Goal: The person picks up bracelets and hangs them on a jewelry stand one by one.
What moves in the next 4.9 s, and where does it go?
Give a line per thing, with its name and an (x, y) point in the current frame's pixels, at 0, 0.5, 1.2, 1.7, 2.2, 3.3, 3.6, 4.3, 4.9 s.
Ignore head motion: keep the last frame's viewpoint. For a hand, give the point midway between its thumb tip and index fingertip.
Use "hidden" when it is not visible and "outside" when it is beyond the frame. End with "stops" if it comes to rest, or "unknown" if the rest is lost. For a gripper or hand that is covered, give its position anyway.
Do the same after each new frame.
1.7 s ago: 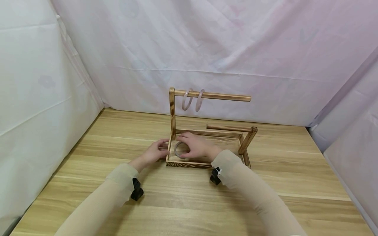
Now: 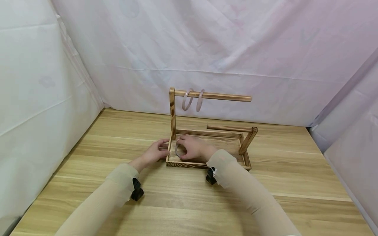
translucent pale lilac bangle: (183, 149) (183, 150) (186, 148) (187, 147) (190, 145) (207, 135) (214, 131) (231, 123) (246, 117)
right hand: (178, 151) (178, 150) (181, 149) (183, 149) (186, 147) (204, 135) (212, 131) (230, 121) (247, 114)

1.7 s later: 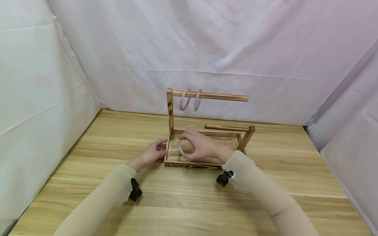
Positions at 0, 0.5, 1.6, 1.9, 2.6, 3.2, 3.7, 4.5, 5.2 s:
translucent pale lilac bangle: (185, 147) (188, 144) (204, 135) (211, 130) (229, 122) (243, 116) (251, 111) (252, 106) (248, 102)
right hand: (181, 149) (184, 147) (201, 135) (210, 131) (228, 121) (244, 113) (251, 108) (252, 101) (248, 97)

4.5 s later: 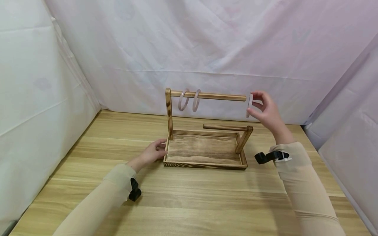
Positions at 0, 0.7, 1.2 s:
translucent pale lilac bangle: (250, 106) (246, 102) (243, 101)
right hand: (250, 101) (246, 97) (243, 95)

